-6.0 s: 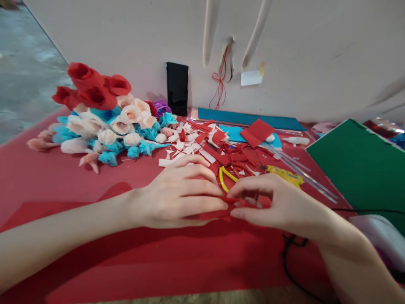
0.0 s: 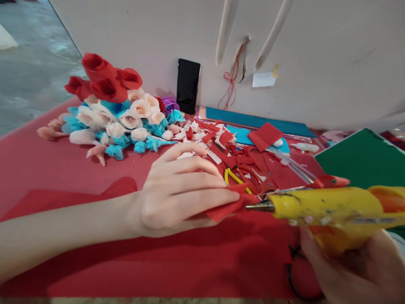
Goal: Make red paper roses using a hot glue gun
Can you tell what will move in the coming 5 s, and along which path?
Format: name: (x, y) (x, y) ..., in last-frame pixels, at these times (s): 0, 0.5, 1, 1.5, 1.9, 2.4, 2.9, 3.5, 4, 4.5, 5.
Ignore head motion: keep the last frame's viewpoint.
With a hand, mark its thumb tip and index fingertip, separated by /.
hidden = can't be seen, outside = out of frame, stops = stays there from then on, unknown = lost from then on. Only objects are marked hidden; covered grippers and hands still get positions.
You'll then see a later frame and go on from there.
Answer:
red paper rose on a wire stem: (228, 208) (228, 208) (228, 205) (215, 191) (227, 202) (231, 213) (234, 220) (239, 218) (230, 200) (238, 188) (241, 185)
yellow hot glue gun: hidden hidden hidden (295, 175) (304, 181) stops
left hand: (228, 211)/(236, 198) (227, 210)/(233, 194) (232, 209)/(235, 195) (230, 198)/(230, 193) (232, 205)/(238, 195) (234, 215)/(243, 204) (233, 229)/(243, 214) (233, 224)/(245, 217) (234, 223)/(252, 147) (243, 217)/(247, 207) (243, 216)/(248, 210)

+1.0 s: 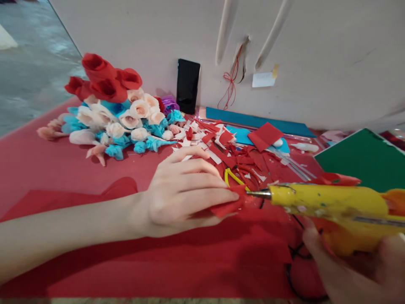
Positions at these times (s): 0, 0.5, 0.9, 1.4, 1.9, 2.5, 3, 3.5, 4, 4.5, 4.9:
red paper rose on a wire stem: (228, 205) (215, 192) (227, 202) (231, 213) (234, 221) (239, 218) (230, 200) (238, 188) (241, 185) (241, 188) (241, 189)
yellow hot glue gun: hidden (295, 175) (304, 181) stops
left hand: (232, 209)/(235, 195) (230, 198)/(230, 193) (232, 205)/(238, 195) (234, 215)/(242, 205) (233, 230)/(243, 214) (233, 225)/(244, 217) (234, 223)/(251, 147) (243, 217)/(247, 207) (243, 216)/(248, 210) (238, 214)/(252, 206) (236, 212)/(251, 208)

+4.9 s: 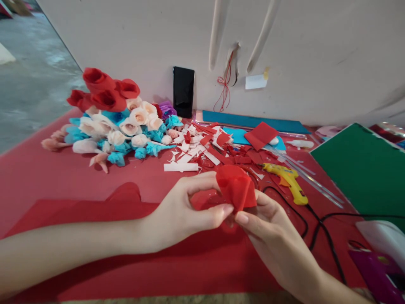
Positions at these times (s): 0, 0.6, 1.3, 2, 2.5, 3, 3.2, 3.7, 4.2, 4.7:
red paper rose on a wire stem: (235, 187) (234, 188) (235, 189) (237, 186) (234, 188) (238, 183) (240, 180) (240, 180) (242, 181) (243, 181)
left hand: (232, 207)/(245, 203) (229, 203)/(246, 201) (232, 209)/(245, 204) (233, 215)/(222, 205) (232, 214)/(234, 208) (229, 203)/(231, 209) (225, 201)/(231, 206) (227, 205)/(233, 209) (224, 190)/(227, 189) (231, 197)/(228, 196)
right hand: (233, 218)/(241, 210) (233, 216)/(240, 211) (232, 219)/(241, 213) (232, 217)/(241, 209) (231, 216)/(237, 209) (233, 208)/(237, 205) (235, 205)/(236, 199) (236, 210)/(243, 203) (237, 206)/(237, 199) (235, 205)/(239, 197)

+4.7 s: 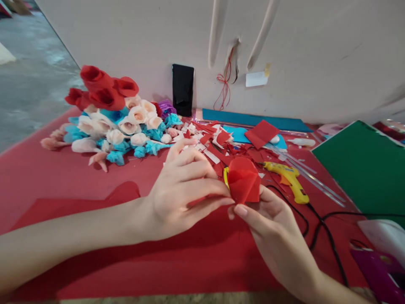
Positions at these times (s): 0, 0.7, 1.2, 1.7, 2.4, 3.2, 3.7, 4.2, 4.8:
red paper rose on a wire stem: (243, 180) (249, 164) stops
left hand: (231, 197)/(227, 195) (222, 169)/(224, 172) (223, 177)/(214, 171) (216, 158)/(218, 165) (220, 170)/(209, 169) (212, 158)/(216, 145) (200, 153)/(214, 154) (196, 152)/(197, 161) (222, 176)/(224, 176)
right hand: (234, 204)/(239, 196) (244, 181)/(246, 179) (247, 179)/(250, 179) (247, 178)/(251, 179) stops

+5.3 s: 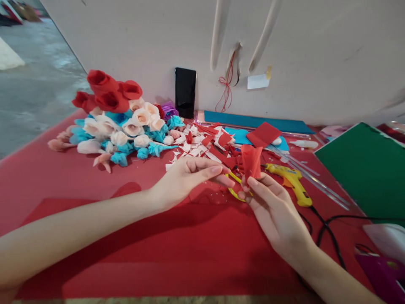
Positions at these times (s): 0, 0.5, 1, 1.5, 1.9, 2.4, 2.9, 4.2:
red paper rose on a wire stem: (251, 163) (251, 163) (250, 164) (250, 163) (251, 163) (251, 164) (248, 162) (219, 185)
left hand: (223, 169)/(230, 175) (219, 171)/(218, 171) (211, 159)/(214, 165) (218, 177)/(218, 178) (225, 182)/(225, 180) (214, 158)/(212, 163) (210, 161)/(208, 161) (232, 203)/(234, 196)
right hand: (249, 179)/(252, 178) (249, 177)/(253, 178) (249, 177)/(252, 178) (250, 177)/(253, 178) (249, 177)/(252, 177) (250, 177)/(251, 178) (248, 177)/(250, 179) (239, 200)/(234, 199)

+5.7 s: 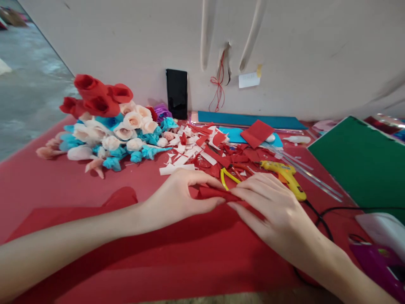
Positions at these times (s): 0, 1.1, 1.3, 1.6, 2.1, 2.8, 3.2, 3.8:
red paper rose on a wire stem: (212, 193) (213, 188) (213, 188) (212, 188) (209, 187) (210, 188) (208, 184) (210, 184)
yellow hot glue gun: (285, 173) (285, 173) (285, 173) (285, 173) (285, 173) (285, 170) (300, 162) (294, 166)
left hand: (222, 199)/(227, 194) (220, 195)/(224, 190) (221, 196)/(224, 190) (220, 195)/(224, 191) (221, 192)/(221, 189) (216, 191)/(217, 186) (215, 187)/(214, 182) (215, 187)/(215, 183)
right hand: (235, 199)/(231, 198) (231, 197)/(230, 195) (231, 198)/(229, 197) (232, 197)/(227, 197) (258, 167)/(256, 159) (287, 175)/(290, 173) (289, 180)/(300, 174) (292, 177)/(296, 174)

